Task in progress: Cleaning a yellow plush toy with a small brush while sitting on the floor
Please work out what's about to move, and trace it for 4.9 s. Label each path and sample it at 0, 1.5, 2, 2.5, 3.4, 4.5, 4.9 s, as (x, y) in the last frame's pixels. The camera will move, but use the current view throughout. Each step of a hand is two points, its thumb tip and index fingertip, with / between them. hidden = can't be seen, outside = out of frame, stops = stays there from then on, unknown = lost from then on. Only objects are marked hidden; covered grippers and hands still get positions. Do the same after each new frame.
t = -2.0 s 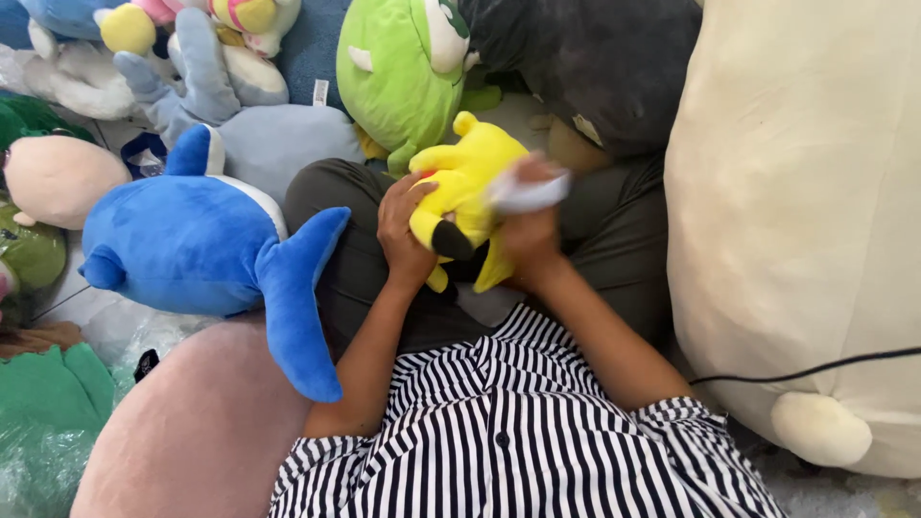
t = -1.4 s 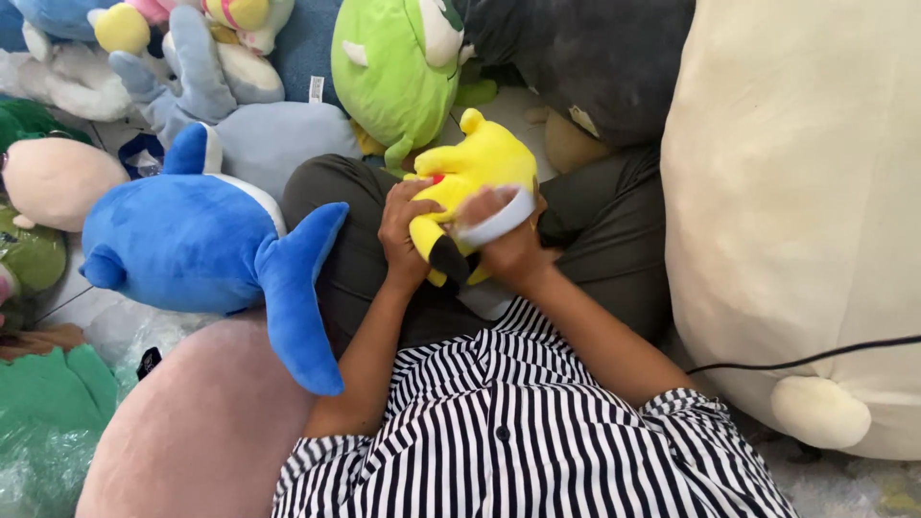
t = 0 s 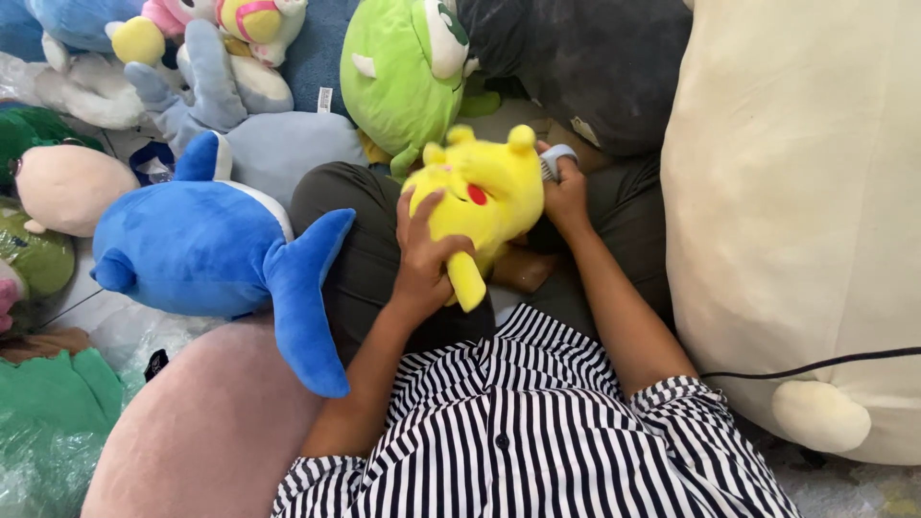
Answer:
yellow Pikachu plush toy: (476, 199) (461, 194) (463, 204) (448, 189) stops
small brush with pale loop handle: (555, 161) (556, 150) (549, 167) (536, 190) (548, 160) (499, 175) (533, 175)
left hand: (473, 254)/(472, 248) (460, 258)/(452, 267) (424, 246)/(380, 221) (424, 225)/(374, 163) (412, 221)/(380, 185) (418, 218)/(385, 183) (420, 219)/(387, 184)
right hand: (538, 170)/(534, 148) (539, 167)/(535, 148) (523, 178)/(522, 150) (501, 194)/(509, 170) (518, 166)/(528, 136) (472, 191)/(473, 157) (506, 189)/(513, 157)

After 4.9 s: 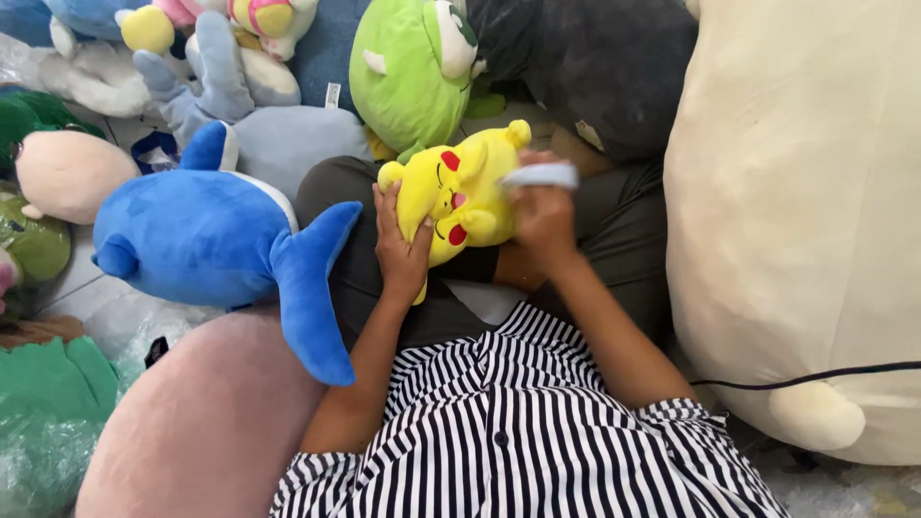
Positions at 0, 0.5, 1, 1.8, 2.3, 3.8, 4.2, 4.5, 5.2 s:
yellow Pikachu plush toy: (458, 194) (463, 195) (456, 202) (491, 191) (490, 211) (483, 208) (484, 206) (494, 208) (484, 215)
small brush with pale loop handle: (540, 178) (555, 172) (501, 128) (443, 202) (522, 128) (513, 182) (505, 165) (533, 121) (511, 135)
left hand: (426, 219)/(395, 183) (452, 230)/(398, 196) (455, 222)/(398, 204) (455, 243)/(428, 219) (489, 241)/(451, 192) (460, 198)/(456, 187) (471, 202)/(459, 168) (478, 211)/(465, 176) (482, 189)/(465, 152)
right hand: (513, 191)/(520, 160) (536, 177)/(541, 150) (461, 154)/(458, 126) (399, 229)/(415, 225) (488, 136)/(490, 143) (475, 220)/(471, 208) (486, 183)/(482, 158) (500, 133)/(502, 131) (482, 157)/(496, 114)

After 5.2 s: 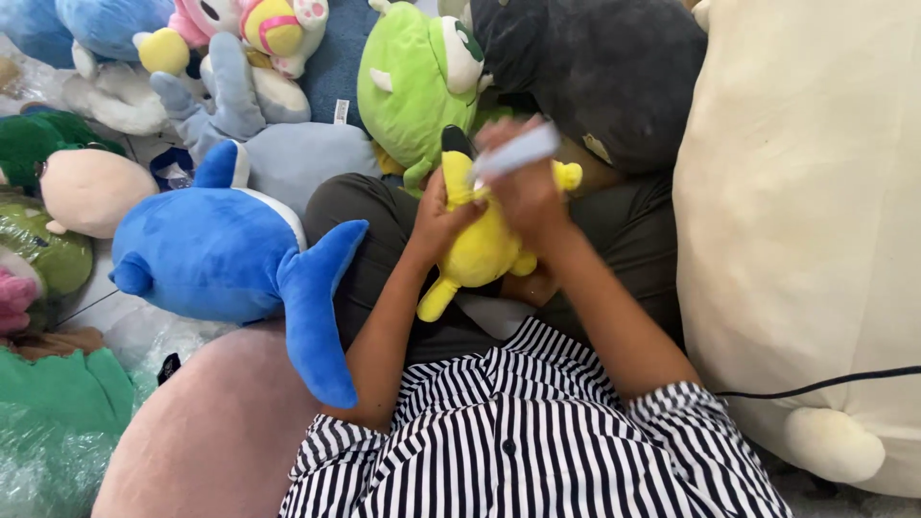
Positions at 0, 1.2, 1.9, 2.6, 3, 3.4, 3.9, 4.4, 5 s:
yellow Pikachu plush toy: (489, 230) (496, 228) (488, 221) (469, 192) (468, 195) (481, 193) (475, 187) (485, 194) (488, 202)
small brush with pale loop handle: (515, 152) (535, 139) (533, 141) (564, 155) (519, 157) (547, 171) (553, 164) (560, 156) (519, 193)
left hand: (487, 205)/(470, 167) (487, 189)/(467, 187) (446, 178)/(463, 178) (392, 175)/(416, 181) (411, 184)/(427, 193) (445, 186)/(427, 187) (457, 197)/(437, 197) (462, 220)/(448, 205) (455, 233)/(446, 212)
right hand: (486, 175)/(500, 132) (497, 158)/(518, 114) (496, 167)/(495, 145) (538, 162)/(556, 128) (491, 171)/(494, 165) (523, 174)/(524, 173) (519, 166)/(531, 167) (528, 169)/(533, 151) (496, 205)/(494, 176)

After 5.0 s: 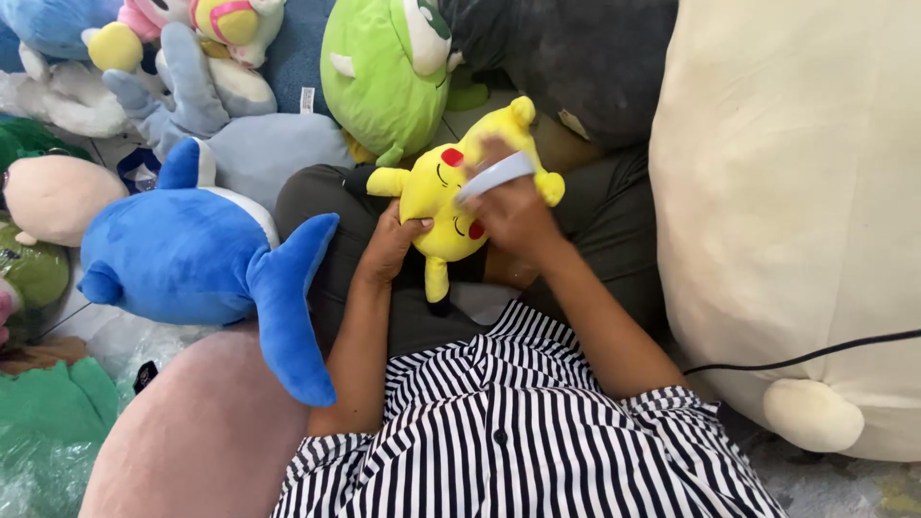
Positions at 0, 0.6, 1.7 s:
small brush with pale loop handle: (495, 177) (557, 172) (565, 131)
right hand: (472, 191)/(468, 160) (522, 183)/(526, 182) (549, 136)/(558, 104)

